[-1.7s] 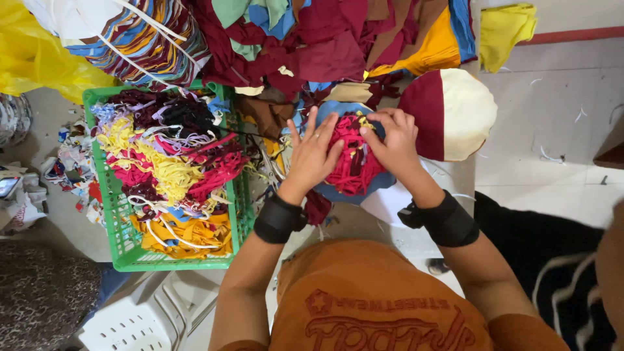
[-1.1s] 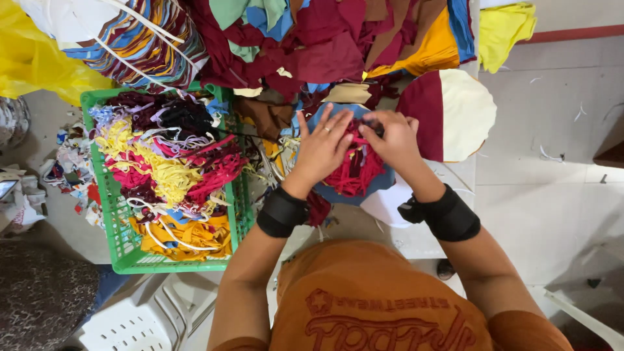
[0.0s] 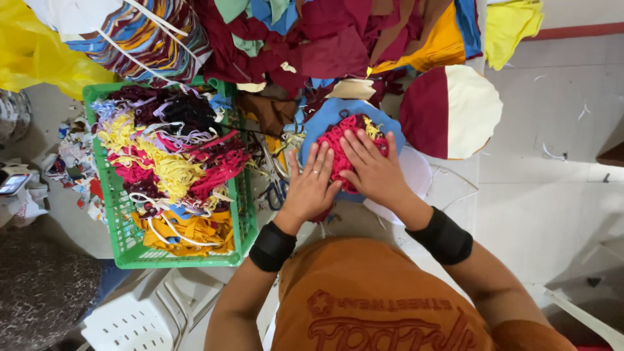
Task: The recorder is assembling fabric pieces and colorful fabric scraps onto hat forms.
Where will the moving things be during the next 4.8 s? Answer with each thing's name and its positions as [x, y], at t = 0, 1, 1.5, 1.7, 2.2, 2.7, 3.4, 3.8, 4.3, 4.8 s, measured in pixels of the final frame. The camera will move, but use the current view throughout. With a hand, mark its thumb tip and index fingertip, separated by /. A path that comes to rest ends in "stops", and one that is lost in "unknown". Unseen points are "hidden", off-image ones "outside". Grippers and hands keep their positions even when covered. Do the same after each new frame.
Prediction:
left hand: [340, 182]/[329, 150] [342, 170]/[338, 139] [356, 187]/[341, 144] [357, 184]/[344, 144] [348, 173]/[328, 133] [347, 141]/[335, 105] [313, 61]/[308, 34] [359, 37]/[361, 16] [419, 15]/outside [420, 39]/[417, 38]
right hand: [342, 173]/[345, 141] [348, 186]/[357, 149] [349, 191]/[351, 153] [348, 181]/[354, 147] [357, 162]/[370, 125] [356, 138]/[357, 105] [447, 20]/outside outside [482, 16]/outside [452, 59]/[443, 44]

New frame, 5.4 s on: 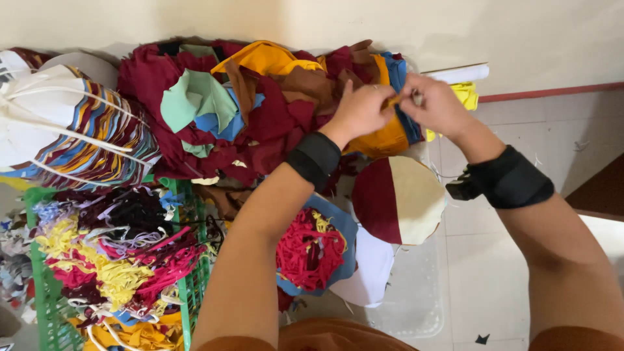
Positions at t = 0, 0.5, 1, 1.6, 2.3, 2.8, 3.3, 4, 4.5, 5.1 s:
orange-yellow fabric piece: [387, 122] [386, 89] [403, 116] [302, 237] [300, 234] [300, 237] [301, 228] stops
left hand: [391, 112]/[391, 95] [368, 79]/[363, 62] [319, 90]/[315, 75] [215, 194]/[224, 199] [261, 222]/[256, 220] [258, 214]/[257, 211] [263, 218]/[257, 216] [255, 218]/[252, 217] [260, 213]/[255, 211] [256, 207]/[253, 207]
right hand: [402, 107]/[406, 102] [442, 59]/[451, 65] [565, 78]/[582, 81] [420, 226]/[428, 214] [357, 241]/[355, 223] [365, 243]/[358, 227] [360, 236]/[358, 221] [362, 237]/[359, 216] [362, 237]/[361, 214] [354, 249]/[356, 220]

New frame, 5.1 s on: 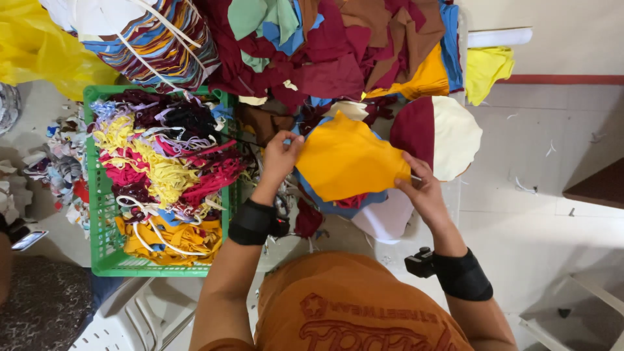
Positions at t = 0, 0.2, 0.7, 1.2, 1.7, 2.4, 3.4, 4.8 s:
left hand: [302, 139]/[298, 140] [300, 151]/[299, 141] [330, 184]/[319, 168] [321, 193]/[321, 188] [318, 180]/[318, 174] [331, 171]/[331, 156] [320, 172]/[317, 150] [354, 178]/[351, 142]
right hand: [397, 181]/[403, 154] [397, 184]/[402, 154] [397, 183]/[405, 156] [400, 187]/[403, 171] [399, 182]/[396, 172] [376, 172]/[374, 153] [383, 167]/[398, 138] [350, 174]/[361, 139]

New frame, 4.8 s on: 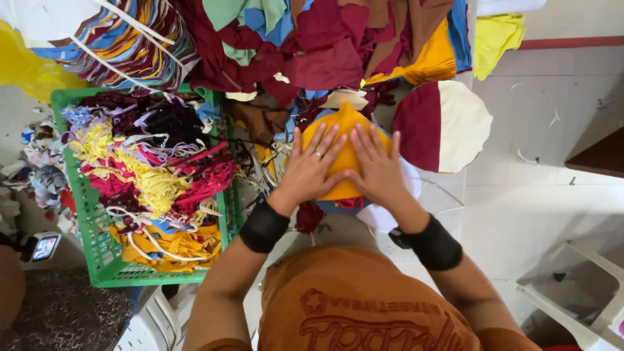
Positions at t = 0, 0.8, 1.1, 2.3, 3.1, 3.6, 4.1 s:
orange-yellow fabric piece: [345, 153] [342, 151] [345, 150] [361, 138] stops
maroon fabric piece: [326, 66] [326, 66] [326, 66] [326, 66] [326, 66] [346, 13] [362, 8]
left hand: [348, 174]/[344, 136] [318, 172]/[308, 133] [352, 186]/[344, 145] [301, 89]/[295, 49] [312, 11]/[309, 1] outside outside
right hand: [344, 170]/[355, 132] [353, 187]/[366, 141] [340, 197]/[354, 148] [378, 108]/[390, 63] outside outside [371, 2]/outside

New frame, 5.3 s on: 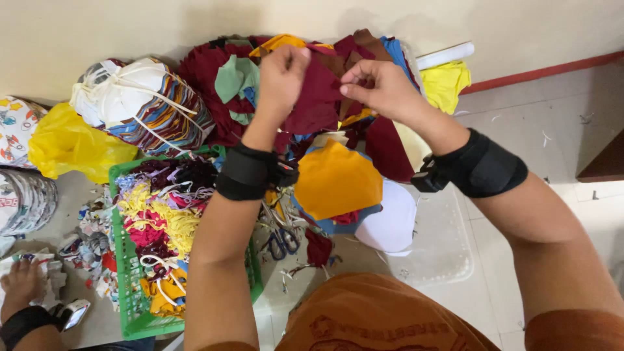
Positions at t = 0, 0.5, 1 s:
maroon fabric piece: [315, 96] [354, 105] [356, 119]
left hand: [305, 50]/[302, 66] [356, 87]/[355, 88] [344, 90]/[344, 91]
right hand: [344, 92]/[348, 84] [363, 88]/[366, 81] [380, 86]/[379, 85]

